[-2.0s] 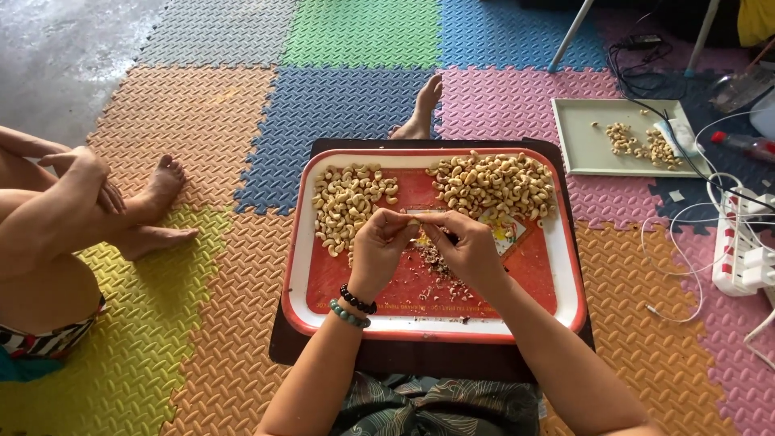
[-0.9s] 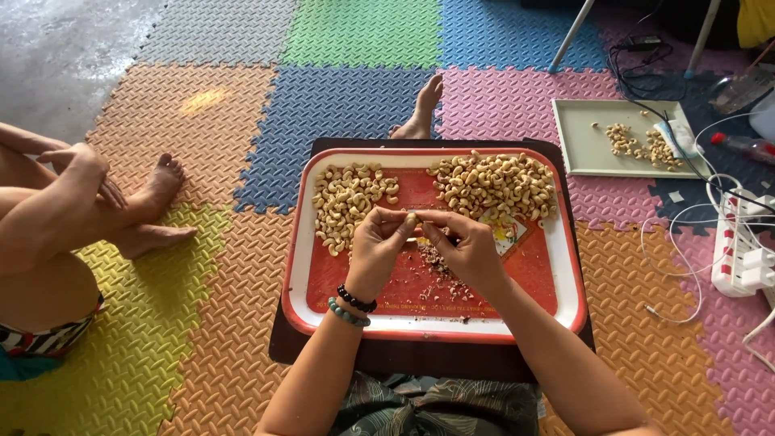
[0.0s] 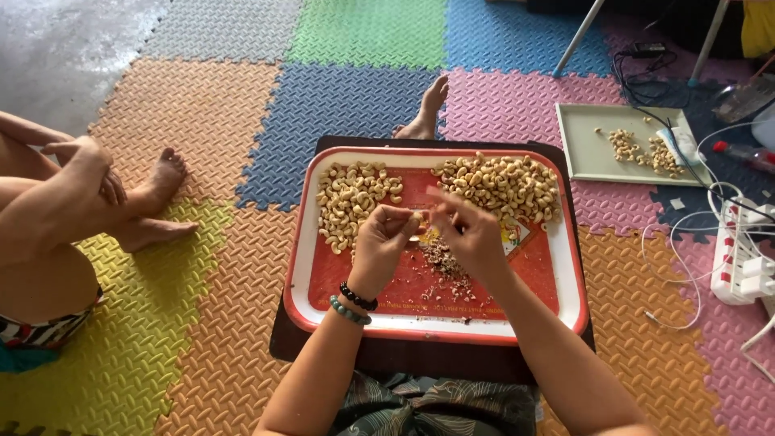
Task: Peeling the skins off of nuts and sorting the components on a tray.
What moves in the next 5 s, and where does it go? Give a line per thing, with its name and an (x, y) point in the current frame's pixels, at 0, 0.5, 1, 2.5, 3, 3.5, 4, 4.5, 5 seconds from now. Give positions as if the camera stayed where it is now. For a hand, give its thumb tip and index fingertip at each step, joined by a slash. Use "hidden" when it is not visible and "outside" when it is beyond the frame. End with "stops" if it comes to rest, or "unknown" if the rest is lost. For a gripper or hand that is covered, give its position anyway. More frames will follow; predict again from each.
left hand: (416, 219)/(409, 213) (415, 216)/(412, 213) (416, 217)/(414, 214) (418, 223)/(416, 205) (419, 225)/(417, 209) (421, 219)/(418, 198) (411, 216)/(414, 205) stops

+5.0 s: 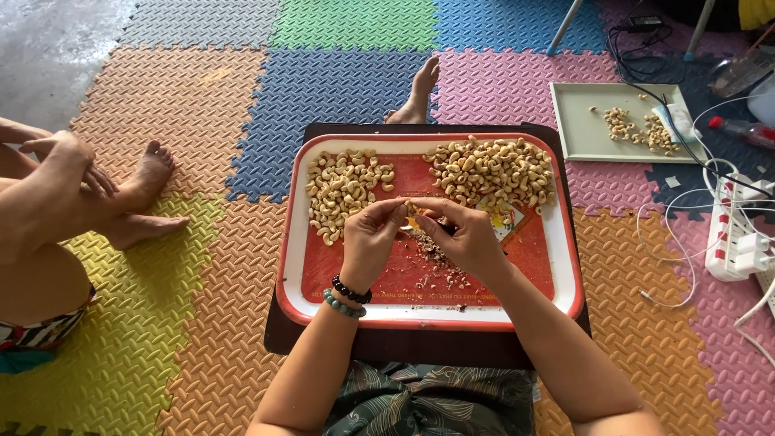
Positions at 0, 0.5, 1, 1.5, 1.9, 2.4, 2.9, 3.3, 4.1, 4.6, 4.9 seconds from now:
small dark peeling knife: (446, 225) (446, 224) (446, 224) (452, 220) (457, 217) (453, 221) (476, 200) (494, 184) (471, 204) (463, 210) (459, 210)
pale cashew piece: hidden hidden hidden hidden hidden hidden hidden (406, 227) (419, 240) (416, 219) hidden
left hand: (404, 209)/(407, 200) (405, 209)/(407, 200) (406, 209)/(407, 200) (408, 208)/(412, 204) (407, 207)/(411, 201) (415, 214)/(405, 197) (415, 219)/(409, 208) (384, 208)/(373, 182) (415, 246)/(417, 238) (409, 226)/(412, 223) (397, 212)/(397, 194)
right hand: (418, 216)/(411, 199) (420, 220)/(415, 202) (420, 218)/(414, 199) (424, 213)/(416, 209) (432, 208)/(424, 192) (428, 214)/(422, 198) (422, 219)/(415, 213) (478, 178)/(488, 147) (458, 206)/(453, 165) (440, 218)/(440, 178) (432, 223)/(437, 181)

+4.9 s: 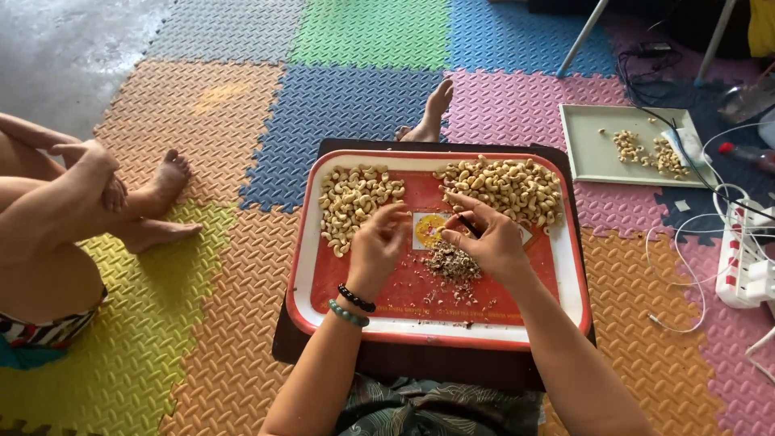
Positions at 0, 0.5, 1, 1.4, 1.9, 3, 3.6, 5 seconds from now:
small dark peeling knife: (469, 225) (460, 225) (453, 241) (453, 242) (454, 248) (456, 243) stops
cashew nut: hidden (429, 226) (414, 220) (420, 221) stops
left hand: (407, 225)/(407, 207) (416, 227)/(419, 220) (401, 217)/(404, 211) (416, 230)/(413, 212) (416, 234)/(413, 216) stops
right hand: (441, 237)/(447, 196) (436, 225)/(442, 193) (429, 235)/(420, 217) stops

